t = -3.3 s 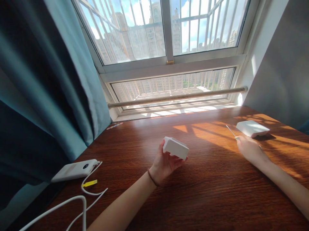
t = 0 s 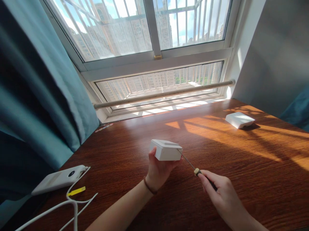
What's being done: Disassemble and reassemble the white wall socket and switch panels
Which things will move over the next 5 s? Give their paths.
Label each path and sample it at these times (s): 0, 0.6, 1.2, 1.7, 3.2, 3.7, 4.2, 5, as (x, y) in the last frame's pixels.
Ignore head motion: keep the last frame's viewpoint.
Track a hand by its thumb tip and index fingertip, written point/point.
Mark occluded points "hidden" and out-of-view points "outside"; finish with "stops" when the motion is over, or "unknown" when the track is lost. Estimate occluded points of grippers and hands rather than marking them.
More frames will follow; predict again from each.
white socket box with faceplate: (167, 150) (168, 147) (168, 151) (169, 153) (168, 152) (167, 153) (167, 150) (174, 155)
yellow and black screwdriver: (197, 172) (206, 183) (200, 192) (205, 194) (194, 193) (201, 199) (203, 199) (199, 187)
left hand: (163, 153)/(175, 148) (176, 164)/(158, 136) (175, 158)/(158, 142) (177, 162)/(162, 150) (177, 161)/(158, 149) (175, 160)/(154, 149) (178, 159)/(158, 141) (185, 167)/(164, 146)
right hand: (199, 169)/(197, 176) (208, 183)/(209, 199) (205, 189)/(199, 203) (206, 190)/(202, 207) (197, 189)/(192, 209) (202, 196)/(197, 216) (203, 203)/(202, 218) (198, 187)/(195, 200)

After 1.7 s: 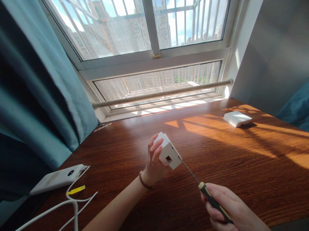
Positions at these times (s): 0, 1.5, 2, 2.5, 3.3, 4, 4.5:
white socket box with faceplate: (168, 151) (168, 150) (166, 151) (166, 148) (173, 153) stops
yellow and black screwdriver: (202, 187) (192, 185) (199, 192) (201, 191) (197, 181) (204, 185) (202, 184)
left hand: (176, 160)/(162, 147) (176, 158)/(157, 147) (174, 157)/(154, 147) (177, 157)/(157, 139) (184, 164)/(163, 144) (177, 155)/(166, 143) (177, 155)/(164, 145)
right hand: (204, 185)/(200, 202) (195, 184)/(191, 203) (200, 191)/(195, 210) (201, 198)/(200, 212) (197, 183)/(194, 196) (205, 192)/(206, 206) (204, 190)/(201, 197)

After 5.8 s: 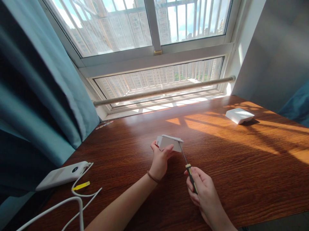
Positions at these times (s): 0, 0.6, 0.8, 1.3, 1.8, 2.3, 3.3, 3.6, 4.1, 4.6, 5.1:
white socket box with faceplate: (169, 143) (170, 143) (172, 145) (169, 145) (170, 144) (174, 151) (173, 151) (170, 147) (173, 151) (172, 148) (170, 145)
yellow and black screwdriver: (188, 167) (217, 148) (206, 140) stops
left hand: (171, 144)/(162, 141) (163, 139)/(172, 141) (168, 141)/(176, 142) (172, 144)/(174, 138) (171, 142)/(175, 139) (171, 147)/(184, 151) (170, 148)/(182, 153) (167, 146)/(179, 147) (170, 151)/(181, 154) (170, 150)/(181, 150) (168, 148)/(176, 142)
right hand: (189, 167)/(186, 174) (220, 149)/(223, 151) (195, 149)/(196, 135) (170, 150)/(166, 140) (172, 161)/(168, 131) (177, 160)/(168, 136) (177, 163)/(167, 137) (175, 165)/(168, 131) (179, 163)/(169, 137) (179, 163)/(168, 136) (175, 152)/(169, 133)

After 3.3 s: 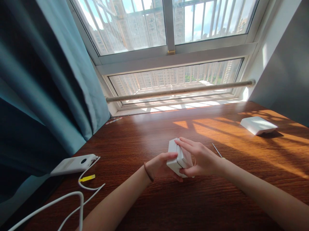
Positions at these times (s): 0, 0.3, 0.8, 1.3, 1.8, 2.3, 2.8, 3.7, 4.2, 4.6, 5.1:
white socket box with faceplate: (179, 158) (177, 153) (180, 158) (179, 154) (177, 150) (184, 159) (179, 151) (174, 146) (175, 147) (177, 148) (179, 150)
left hand: (176, 154)/(189, 161) (173, 152)/(187, 154) (177, 157)/(188, 162) (176, 156)/(188, 157) (175, 154)/(184, 147) (183, 165)/(190, 152) (185, 158)/(187, 146) (187, 163)/(165, 134) (189, 162)/(166, 136) (189, 165)/(167, 136) (191, 167)/(170, 139)
right hand: (183, 171)/(175, 141) (181, 174)/(176, 135) (185, 172)/(177, 142) (186, 172)/(176, 141) (181, 159)/(176, 137) (189, 145)/(181, 137) (186, 160)/(179, 142) (185, 156)/(181, 145) (187, 159)/(181, 153) (189, 160)/(182, 156) (193, 160)/(186, 156)

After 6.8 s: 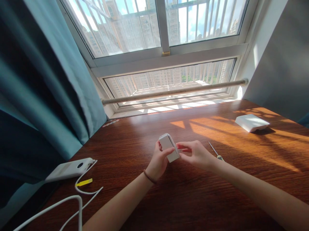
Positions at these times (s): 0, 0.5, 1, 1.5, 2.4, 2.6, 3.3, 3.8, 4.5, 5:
white socket box with faceplate: (169, 148) (171, 148) (174, 148) (168, 146) (180, 162) (182, 163) (185, 160) (181, 163) (172, 152) (173, 152)
left hand: (175, 148)/(168, 139) (178, 155)/(165, 137) (183, 158)/(167, 138) (174, 148)/(166, 136) (178, 160)/(189, 160) (178, 158)/(190, 161) (184, 180)/(178, 140) (184, 160)/(179, 143) (174, 146)/(171, 138) (177, 153)/(167, 140)
right hand: (180, 155)/(176, 155) (180, 158)/(176, 159) (184, 160)/(180, 157) (180, 154)/(176, 150) (183, 178)/(183, 145) (183, 174)/(182, 147) (187, 169)/(186, 142) (188, 166)/(183, 147) (176, 153)/(170, 140) (180, 159)/(170, 142)

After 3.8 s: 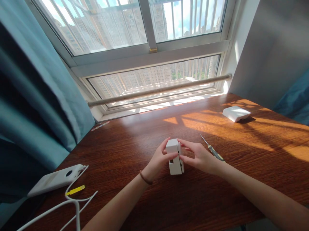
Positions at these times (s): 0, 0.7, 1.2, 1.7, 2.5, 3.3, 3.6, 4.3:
white socket box with faceplate: (175, 157) (165, 147) (167, 146) (167, 147) (164, 147) (166, 148) (164, 150) (161, 147)
left hand: (177, 153)/(172, 138) (167, 141)/(164, 134) (170, 147)/(161, 136) (174, 152)/(163, 138) (174, 150)/(161, 134) (176, 152)/(165, 137) (166, 142)/(166, 136) (159, 137)/(166, 139)
right hand: (181, 158)/(175, 141) (170, 148)/(163, 136) (173, 153)/(163, 138) (174, 155)/(164, 139) (174, 154)/(165, 146) (174, 157)/(165, 145) (171, 150)/(164, 142) (169, 162)/(160, 137)

